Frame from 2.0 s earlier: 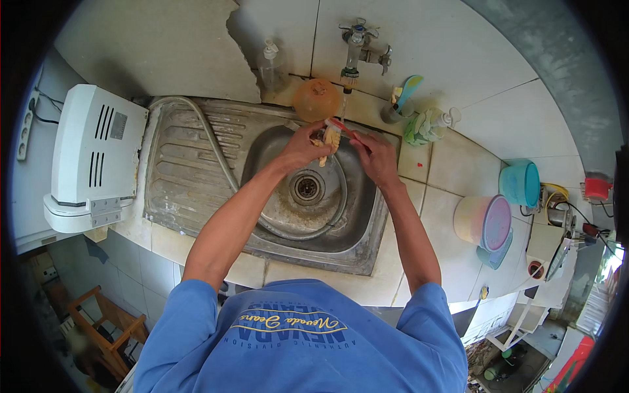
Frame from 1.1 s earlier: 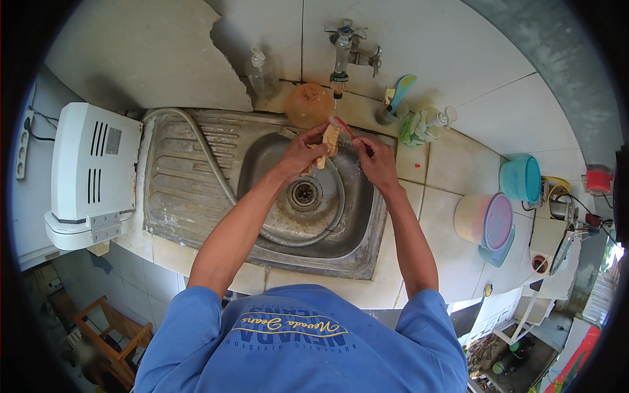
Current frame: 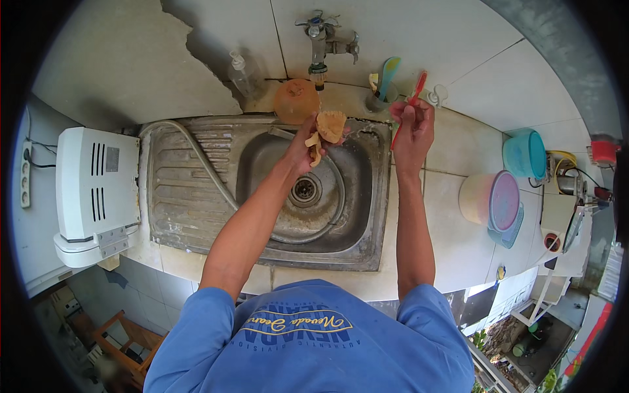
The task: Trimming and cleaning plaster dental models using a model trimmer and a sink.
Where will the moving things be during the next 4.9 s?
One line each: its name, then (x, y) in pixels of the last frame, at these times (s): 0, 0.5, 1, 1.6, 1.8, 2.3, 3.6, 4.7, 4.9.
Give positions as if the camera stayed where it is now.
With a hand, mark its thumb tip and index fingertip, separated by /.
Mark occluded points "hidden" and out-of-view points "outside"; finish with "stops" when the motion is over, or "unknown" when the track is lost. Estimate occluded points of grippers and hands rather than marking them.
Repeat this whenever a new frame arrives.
red toothbrush: (410, 105) (377, 78) (375, 72) stops
upper plaster dental model with solid base: (331, 126) (332, 122) (314, 120) (334, 114) (332, 121) (357, 133) (303, 194) (302, 208) (304, 209)
horseshoe-shaped lower plaster dental model: (313, 148) (312, 146) (280, 146) (296, 133) (289, 136) (332, 108) (285, 201) (285, 215) (286, 215)
left hand: (313, 111)/(338, 118) (311, 104)/(334, 114) (268, 124)/(286, 129) (280, 121)/(297, 125) (276, 119)/(291, 124) (324, 102)/(326, 96) (281, 200)/(275, 172) (276, 205)/(274, 182) (278, 204)/(275, 182)
right hand: (406, 106)/(406, 102) (373, 100)/(384, 88) (324, 105)/(308, 102) (349, 103)/(326, 97) (346, 105)/(327, 100) (370, 123)/(354, 115) (295, 216)/(301, 164) (299, 242)/(298, 172) (300, 243)/(299, 172)

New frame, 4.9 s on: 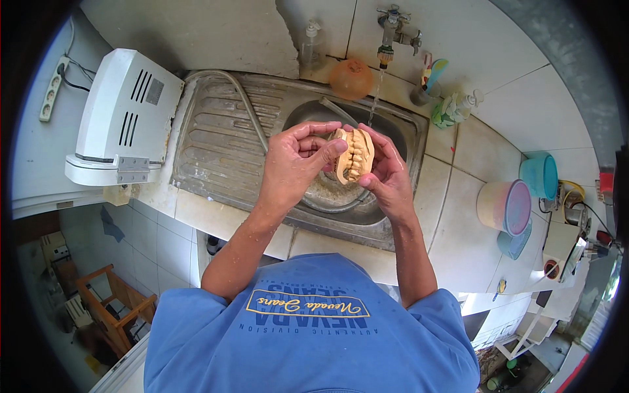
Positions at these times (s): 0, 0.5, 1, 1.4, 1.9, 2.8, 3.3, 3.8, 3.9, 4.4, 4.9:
upper plaster dental model with solid base: (363, 154) (364, 133) (374, 151) (377, 155) (374, 160) (373, 152) (367, 167) (364, 153) (370, 145) (370, 108) (381, 101)
horseshoe-shaped lower plaster dental model: (345, 157) (347, 133) (355, 150) (358, 153) (355, 158) (357, 161) (352, 173) (354, 157) (360, 148) (362, 99) (375, 109)
left hand: (344, 142)/(339, 127) (350, 159)/(332, 118) (354, 180)/(339, 136) (358, 186)/(342, 137) (357, 191)/(342, 146) (361, 190)/(349, 143) (348, 172)/(341, 144) (349, 153)/(343, 139) (352, 145)/(347, 132) (362, 104)/(355, 100) (375, 115)/(372, 93)
right hand: (357, 182)/(361, 125) (357, 175)/(370, 126) (370, 188)/(386, 134) (373, 191)/(387, 139) (373, 196)/(383, 142) (382, 177)/(382, 135) (376, 175)/(369, 141) (345, 171)/(365, 137) (354, 154)/(367, 132) (375, 97)/(367, 99) (377, 116)/(384, 99)

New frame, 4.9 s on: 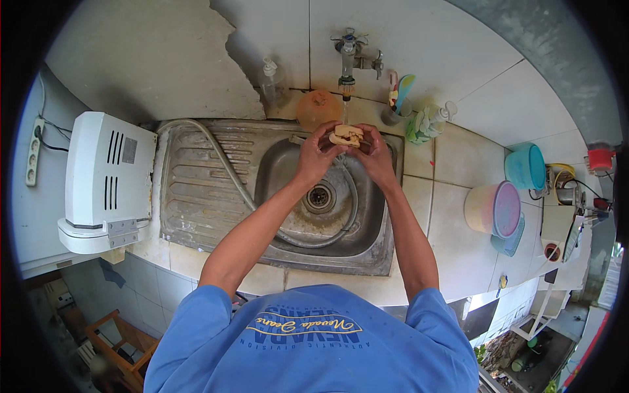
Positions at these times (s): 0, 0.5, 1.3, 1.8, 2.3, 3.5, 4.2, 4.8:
upper plaster dental model with solid base: (349, 131) (335, 137) (325, 153) (318, 164) (279, 195) hidden (349, 241) (424, 348)
horseshoe-shaped lower plaster dental model: (344, 140) (332, 146) (317, 156) (307, 162) (270, 201) (289, 171) (280, 196) (308, 212)
metal tap handle: (349, 39) (349, 39) (349, 39) (345, 37) (367, 51) stops
left hand: (345, 146)/(339, 123) (327, 126)/(335, 129) (360, 111)/(360, 110) (312, 155)/(310, 156) (273, 188)/(275, 184) (285, 176)/(289, 157) (272, 191)/(283, 174) (317, 229)/(310, 213)
right hand: (347, 147)/(353, 127) (344, 145)/(349, 130) (355, 101)/(360, 105) (331, 50)/(353, 43) (325, 207)/(329, 189) (359, 212)/(371, 202) (345, 238)/(358, 229) (418, 346)/(424, 345)

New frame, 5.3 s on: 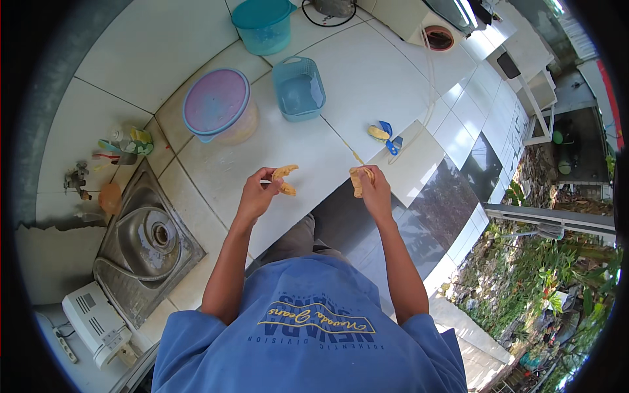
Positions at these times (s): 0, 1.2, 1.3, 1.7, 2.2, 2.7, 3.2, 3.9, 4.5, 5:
upper plaster dental model with solid base: (360, 180) (342, 149) stops
horseshoe-shaped lower plaster dental model: (283, 179) (310, 158) stops
white handwritten paper note: (316, 89) (316, 89) (316, 89) (310, 82) (317, 85) (331, 63) (348, 89) (351, 84) (343, 86) (329, 87)
left hand: (282, 179)/(280, 174) (306, 87)/(302, 91) (306, 82)/(300, 87) (306, 86)/(299, 91) (315, 84)/(309, 92) (302, 77)/(302, 83) (324, 97)/(321, 101) (315, 109)/(311, 113) (306, 99)/(305, 105) (295, 98)/(294, 105)
right hand: (363, 172)/(362, 169) (423, 234)/(422, 237) (427, 221)/(423, 222) (415, 220)/(413, 220) (413, 217)/(410, 216) (429, 144)/(426, 141) (354, 88)/(351, 83) (363, 84)/(360, 83) (358, 93)/(353, 79) (348, 94)/(343, 81)

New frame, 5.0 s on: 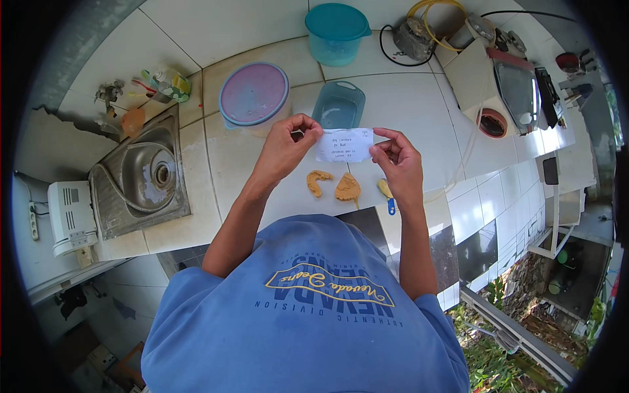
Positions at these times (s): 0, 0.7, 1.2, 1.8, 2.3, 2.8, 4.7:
upper plaster dental model with solid base: (347, 188) (347, 188) (347, 188) (347, 188) (347, 188) (347, 188) (436, 265)
horseshoe-shaped lower plaster dental model: (316, 181) (316, 181) (316, 181) (316, 181) (316, 181) (316, 181) (382, 117)
white handwritten paper note: (345, 145) (340, 139) (350, 143) (327, 161) (347, 100) (352, 98) (388, 100)
small blue plastic basket: (338, 109) (338, 109) (338, 109) (338, 109) (338, 109) (339, 113) (382, 120)
left hand: (321, 130)/(318, 135) (317, 122)/(316, 128) (324, 140)/(323, 126) (309, 157)/(306, 147) (307, 146)/(305, 140) (323, 133)/(317, 116) (381, 130)/(387, 101)
right hand: (371, 148)/(374, 133) (366, 145)/(366, 136) (382, 149)/(380, 143) (354, 166)/(345, 155) (358, 101)/(360, 90) (359, 95)/(366, 91) (427, 264)/(438, 263)

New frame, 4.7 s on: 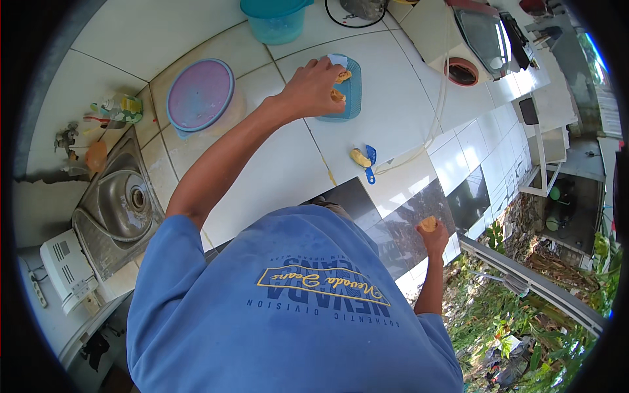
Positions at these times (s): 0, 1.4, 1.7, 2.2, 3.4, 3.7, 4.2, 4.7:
metal tap handle: (61, 140) (61, 140) (61, 140) (61, 140) (65, 129) (61, 137) (61, 137) (70, 127)
left hand: (341, 100)/(342, 68) (325, 228)/(329, 217) (271, 263)/(271, 256) (169, 264)/(165, 254) (107, 144)/(107, 149) (107, 135)/(105, 137) (62, 142)/(58, 140) (65, 131)/(61, 132)
right hand: (419, 224)/(431, 221) (287, 111)/(288, 97) (206, 161)/(208, 140) (62, 151)/(67, 129) (64, 136)/(72, 124) (59, 145)/(66, 132) (116, 143)/(115, 145) (103, 141)/(102, 147)

